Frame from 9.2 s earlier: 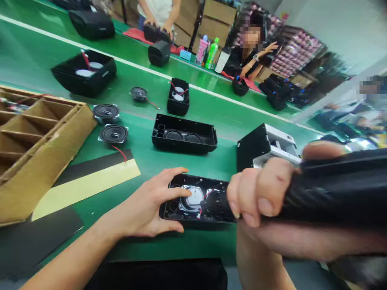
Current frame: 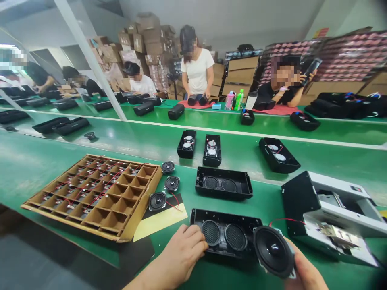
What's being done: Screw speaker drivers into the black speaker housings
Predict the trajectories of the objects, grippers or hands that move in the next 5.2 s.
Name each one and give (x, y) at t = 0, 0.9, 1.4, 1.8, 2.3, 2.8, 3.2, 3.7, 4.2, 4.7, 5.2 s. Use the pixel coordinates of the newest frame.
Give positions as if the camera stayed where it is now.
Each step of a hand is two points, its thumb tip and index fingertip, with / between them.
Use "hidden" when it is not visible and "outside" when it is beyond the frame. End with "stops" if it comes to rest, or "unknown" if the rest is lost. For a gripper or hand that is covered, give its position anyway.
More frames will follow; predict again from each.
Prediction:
round speaker driver with red wire: (273, 251) (264, 240) (262, 237) (243, 235) (236, 241) (234, 243) (234, 243) (236, 244) (234, 242) stops
round speaker driver with red wire: (158, 201) (162, 222) (166, 252) (186, 242) (215, 227) (215, 231) (216, 229) (218, 228) (217, 227) (217, 228) (225, 225)
left hand: (201, 253)/(208, 252) (157, 226)/(161, 225) (162, 264)/(168, 237) unknown
right hand: (291, 248)/(271, 233) (285, 240)/(267, 224) (274, 245)/(265, 220) (258, 241)/(253, 222) (247, 247)/(236, 227) (241, 246)/(233, 229) (242, 246)/(234, 230) (242, 247)/(234, 231) (241, 245)/(233, 230) (242, 245)/(234, 230) outside

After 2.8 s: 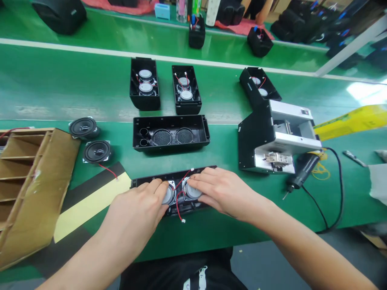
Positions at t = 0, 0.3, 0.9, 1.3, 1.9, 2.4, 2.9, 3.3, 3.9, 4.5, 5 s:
black electric screwdriver with yellow bands: (304, 170) (304, 170) (304, 170) (304, 170) (304, 170) (304, 170) (335, 172) outside outside outside hidden
black speaker housing: (175, 194) (175, 194) (175, 194) (175, 194) (175, 194) (175, 194) (175, 194) (175, 194) (175, 194) (175, 194) (190, 194)
round speaker driver with red wire: (193, 188) (192, 188) (194, 189) (192, 188) (192, 188) (216, 197) stops
left hand: (160, 199)/(165, 191) (162, 199)/(165, 188) (166, 196)/(166, 186) (167, 197)/(166, 186) (166, 196)/(166, 186) (170, 211)/(184, 193) (190, 213)/(198, 186) (180, 199)/(200, 185) (197, 206)/(226, 197) (213, 225)/(226, 196) (216, 204)/(216, 187)
right hand: (196, 197)/(188, 184) (196, 197)/(188, 185) (197, 198)/(189, 186) (196, 196)/(187, 185) (197, 196)/(188, 184) (319, 166)/(309, 163) (333, 159)/(317, 163) outside outside outside unknown

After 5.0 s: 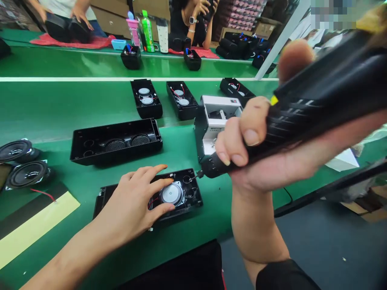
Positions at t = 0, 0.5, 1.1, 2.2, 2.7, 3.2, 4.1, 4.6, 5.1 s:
black electric screwdriver with yellow bands: hidden (212, 109) (202, 113) (326, 76) (317, 82) (321, 80) (312, 91) (281, 105) (247, 120)
left hand: (172, 202)/(172, 184) (173, 200)/(171, 185) (173, 200)/(170, 185) (169, 200)/(171, 183) (152, 222)/(156, 194) (154, 225)/(159, 195) (155, 226)/(162, 198) (147, 196)/(153, 188) (150, 197)/(157, 198)

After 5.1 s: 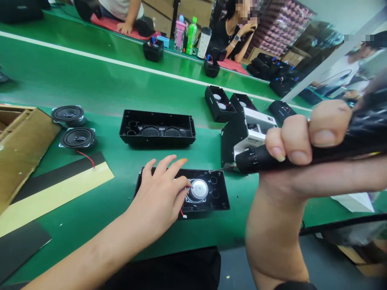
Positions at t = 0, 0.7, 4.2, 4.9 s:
black electric screwdriver with yellow bands: (327, 141) (242, 119) (382, 124) outside
left hand: (184, 187)/(186, 190) (188, 213)/(195, 188) unknown
right hand: outside/(378, 88) (272, 124)/(213, 114) outside/(339, 115) outside/(383, 112)

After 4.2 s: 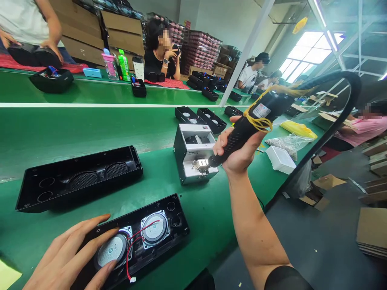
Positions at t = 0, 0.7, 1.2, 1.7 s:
black electric screwdriver with yellow bands: (251, 125) (265, 133) (146, 159) (112, 161)
black speaker housing: (130, 242) (130, 242) (139, 241) (134, 245)
right hand: (270, 126)/(231, 122) (295, 134)/(242, 120) (191, 117)/(100, 136) (122, 157)/(82, 160)

